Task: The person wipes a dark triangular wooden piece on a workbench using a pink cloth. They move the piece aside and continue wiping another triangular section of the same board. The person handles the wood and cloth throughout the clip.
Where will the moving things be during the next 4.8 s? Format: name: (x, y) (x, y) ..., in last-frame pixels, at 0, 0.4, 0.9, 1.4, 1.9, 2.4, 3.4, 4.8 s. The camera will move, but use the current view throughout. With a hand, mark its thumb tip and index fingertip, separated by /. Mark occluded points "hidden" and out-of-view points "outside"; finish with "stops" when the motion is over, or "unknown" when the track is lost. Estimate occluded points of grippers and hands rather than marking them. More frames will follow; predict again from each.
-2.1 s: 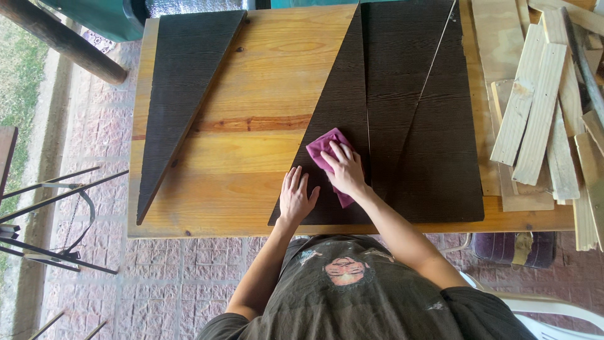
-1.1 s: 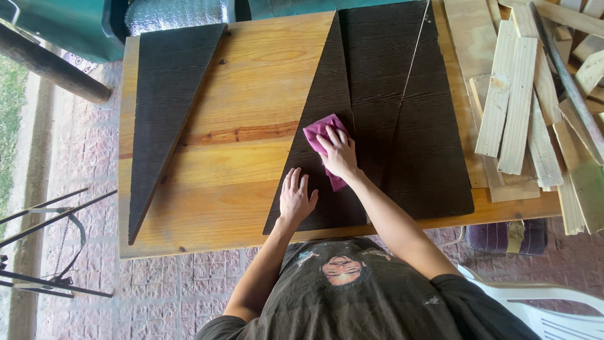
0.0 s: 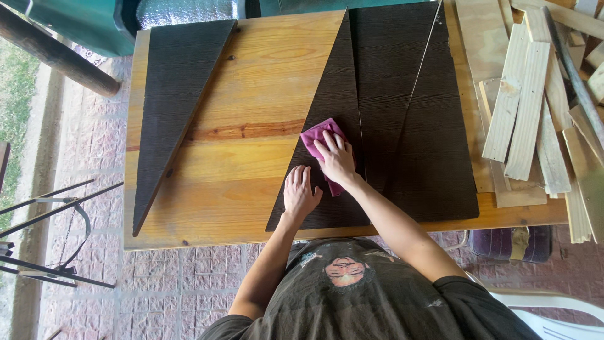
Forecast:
pink cloth: (327, 151) (340, 165) (338, 152) (348, 162) (343, 162) (339, 147) (346, 155) (330, 148)
left hand: (317, 189)/(310, 167) (323, 180)/(308, 161) (327, 181)/(309, 161) (326, 181)/(310, 161) (322, 169)/(319, 150) (324, 167)/(319, 154) (323, 168)/(318, 155) (323, 172)/(317, 155)
right hand: (318, 158)/(315, 142) (330, 169)/(330, 152) (323, 155)/(327, 135) (329, 159)/(339, 142) (326, 164)/(329, 143) (330, 147)/(323, 134) (337, 159)/(328, 144) (319, 147)/(314, 139)

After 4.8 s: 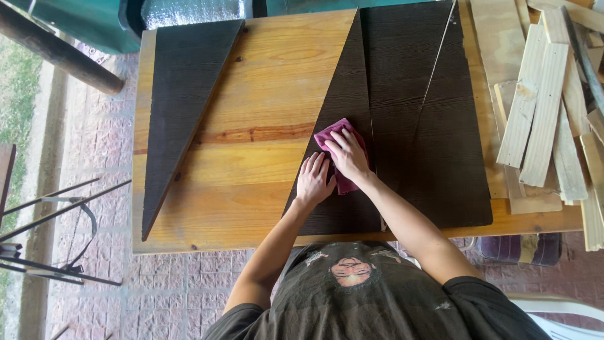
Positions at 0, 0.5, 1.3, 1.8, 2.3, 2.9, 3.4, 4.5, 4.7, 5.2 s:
pink cloth: (342, 150) (345, 143) (336, 141) (347, 151) (337, 150) (343, 134) (343, 151) (353, 131) (349, 139) (356, 133)
left hand: (335, 176)/(329, 158) (337, 172)/(328, 157) (335, 174)/(328, 158) (332, 175)/(328, 161) (331, 175)/(328, 161) (333, 174)/(330, 161) (333, 174)/(330, 162) (336, 159)/(331, 145) stops
right hand: (330, 149)/(326, 141) (335, 139)/(330, 129) (322, 141)/(318, 133) (335, 150)/(330, 142) (326, 151)/(320, 142) (329, 132)/(326, 123) (331, 151)/(325, 142) (340, 129)/(337, 120) (337, 138)/(333, 128) (344, 131)/(341, 121)

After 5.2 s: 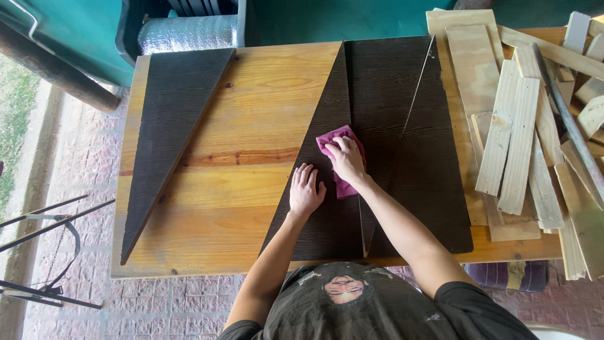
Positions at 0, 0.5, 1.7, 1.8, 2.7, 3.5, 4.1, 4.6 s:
pink cloth: (341, 157) (341, 160) (342, 155) (341, 157) (335, 152) (329, 149) (335, 141) (334, 152)
left hand: (322, 182)/(317, 169) (322, 182)/(318, 169) (328, 169)/(321, 153) (330, 168)/(321, 152) (331, 170)/(320, 152) stops
right hand: (329, 155)/(326, 145) (330, 159)/(325, 150) (330, 152)/(327, 143) (330, 155)/(325, 146) (323, 150)/(320, 141) (316, 148)/(312, 140) (322, 139)/(319, 129) (324, 151)/(319, 143)

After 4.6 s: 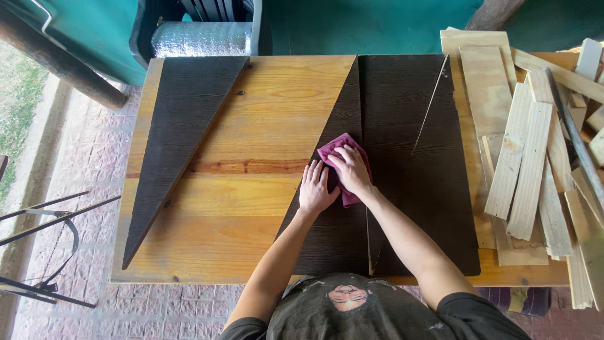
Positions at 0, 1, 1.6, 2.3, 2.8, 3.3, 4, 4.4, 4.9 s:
pink cloth: (343, 165) (358, 162) (354, 158) (352, 146) (357, 151) (345, 142) (349, 138) (344, 146) (353, 140)
left hand: (339, 188)/(328, 166) (340, 182)/(331, 167) (345, 172)/(338, 158) (346, 169)/(337, 152) (340, 168)/(337, 156) stops
right hand: (333, 164)/(329, 155) (346, 160)/(343, 151) (343, 157)/(339, 147) (339, 143)/(336, 133) (345, 148)/(343, 139) (331, 141)/(328, 132) (337, 135)/(334, 126) (333, 146)/(328, 137) (341, 137)/(338, 127)

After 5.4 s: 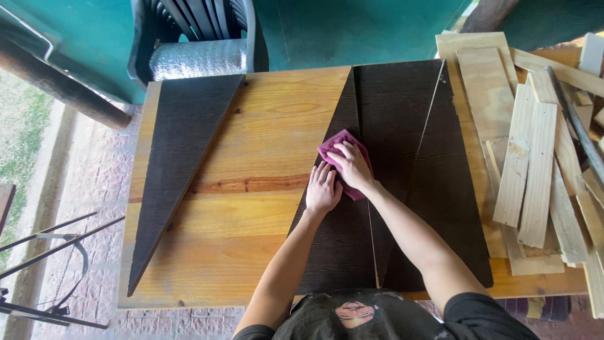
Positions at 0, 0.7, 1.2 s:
pink cloth: (344, 161) (351, 146) (354, 159)
right hand: (334, 163)/(326, 152) (338, 143)/(335, 131) (342, 160)/(337, 149)

